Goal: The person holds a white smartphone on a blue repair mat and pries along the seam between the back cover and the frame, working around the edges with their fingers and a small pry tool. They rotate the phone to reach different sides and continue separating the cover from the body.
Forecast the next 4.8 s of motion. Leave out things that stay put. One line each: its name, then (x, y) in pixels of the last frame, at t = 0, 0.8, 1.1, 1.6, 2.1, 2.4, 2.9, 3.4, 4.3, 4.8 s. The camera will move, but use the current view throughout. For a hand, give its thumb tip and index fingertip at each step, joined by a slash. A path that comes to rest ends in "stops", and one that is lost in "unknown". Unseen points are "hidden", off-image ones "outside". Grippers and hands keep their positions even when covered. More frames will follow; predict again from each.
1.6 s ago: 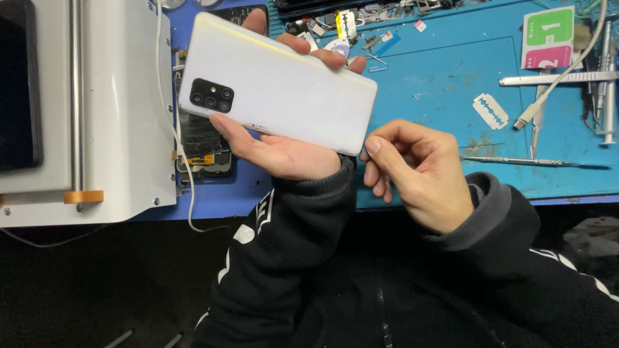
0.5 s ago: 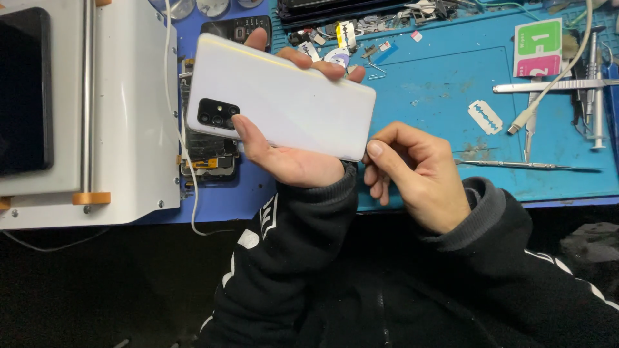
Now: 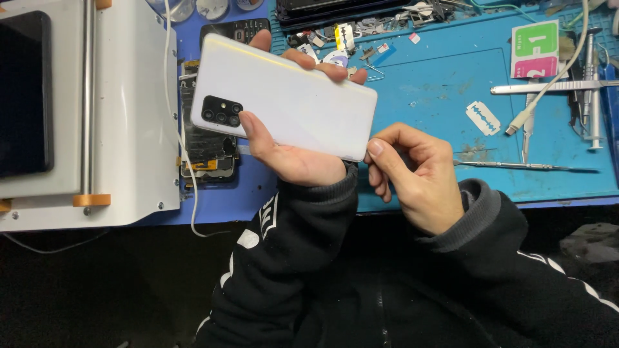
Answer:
white smartphone: (283, 99) (294, 98) (297, 100) (301, 100) (297, 102) (300, 101) (292, 104) (285, 102) (286, 100) (298, 100)
thin translucent plastic pry tool: (367, 159) (379, 146) (386, 140) (393, 135) (413, 129) (399, 126) (384, 141) (368, 163) (368, 167) (382, 153)
left hand: (238, 117)/(266, 46) (252, 116)/(281, 47) (258, 120)/(291, 54) (266, 123)/(301, 55) (255, 122)/(292, 53) (268, 132)/(299, 59) (257, 133)/(287, 59) (245, 126)/(276, 57) (240, 119)/(271, 54) (254, 115)/(289, 54)
right hand: (374, 144)/(369, 158) (387, 131)/(380, 146) (395, 126)/(388, 140) (404, 120)/(398, 136) (435, 100)/(398, 116) (409, 113)/(399, 128) (393, 127)/(383, 142) (375, 149)/(371, 167) (376, 156)/(370, 171) (389, 140)/(380, 155)

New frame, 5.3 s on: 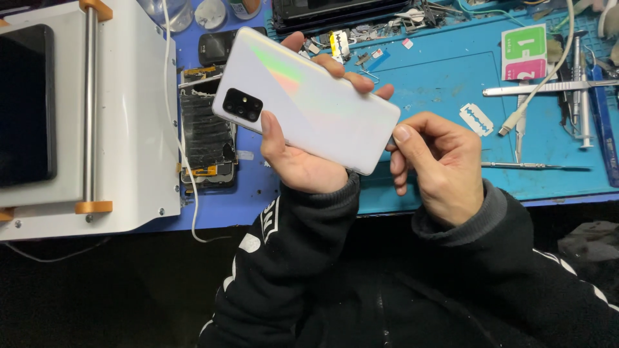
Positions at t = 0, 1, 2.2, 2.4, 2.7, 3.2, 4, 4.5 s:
white smartphone: (305, 101) (317, 96) (336, 88) (329, 85) (328, 87) (335, 88) (335, 88) (327, 90)
thin translucent plastic pry tool: (392, 144) (410, 139) (424, 148) (419, 148) (419, 146) (416, 153) (416, 152) (412, 147)
left hand: (263, 117)/(300, 56) (277, 109)/(325, 48) (284, 68)/(373, 38) (284, 78)/(366, 43) (287, 81)/(364, 46) (293, 69)/(371, 41) (298, 70)/(371, 43) (290, 86)/(351, 43)
right hand: (400, 130)/(390, 144) (419, 124)/(410, 137) (432, 134)/(423, 142) (428, 137)/(420, 146) (428, 135)/(421, 142) (424, 143)/(417, 153) (425, 141)/(418, 152) (423, 139)/(412, 150)

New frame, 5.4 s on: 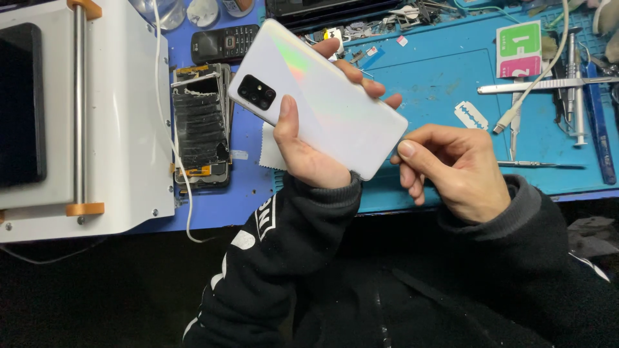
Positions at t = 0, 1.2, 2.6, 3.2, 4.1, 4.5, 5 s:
thin translucent plastic pry tool: (396, 157) (401, 152) (408, 147) (405, 149) (410, 141) (401, 145) (402, 141)
left hand: (283, 102)/(333, 54) (291, 97)/(340, 53) (324, 97)/(350, 53) (327, 100)/(347, 52) (345, 101)/(354, 59) (338, 88)/(350, 50) (345, 94)/(350, 46)
right hand: (406, 146)/(396, 158) (412, 143)/(401, 152) (417, 136)/(407, 147) (414, 136)/(405, 149) (419, 129)/(408, 142) (412, 133)/(401, 147) (413, 129)/(402, 144)

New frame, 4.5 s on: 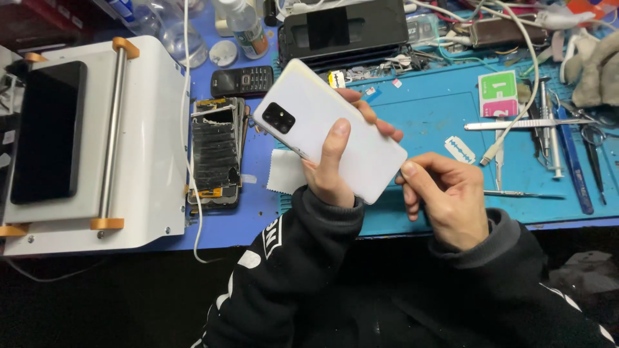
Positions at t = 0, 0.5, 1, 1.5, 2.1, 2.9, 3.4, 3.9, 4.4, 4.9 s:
white smartphone: (329, 131) (328, 134) (332, 142) (326, 133) (320, 132) (325, 127) (319, 138) (324, 133) (329, 145) (328, 127)
thin translucent plastic pry tool: (399, 177) (400, 173) (405, 166) (395, 176) (395, 174) (397, 177) (394, 175) (395, 175) (403, 168) (400, 171)
left hand: (344, 128)/(354, 98) (349, 133)/(353, 95) (360, 140)/(353, 100) (335, 131)/(351, 95) (332, 134)/(343, 99) (343, 129)/(354, 99) (338, 136)/(339, 101) (346, 131)/(347, 102) (359, 142)/(350, 111) (355, 128)/(358, 99)

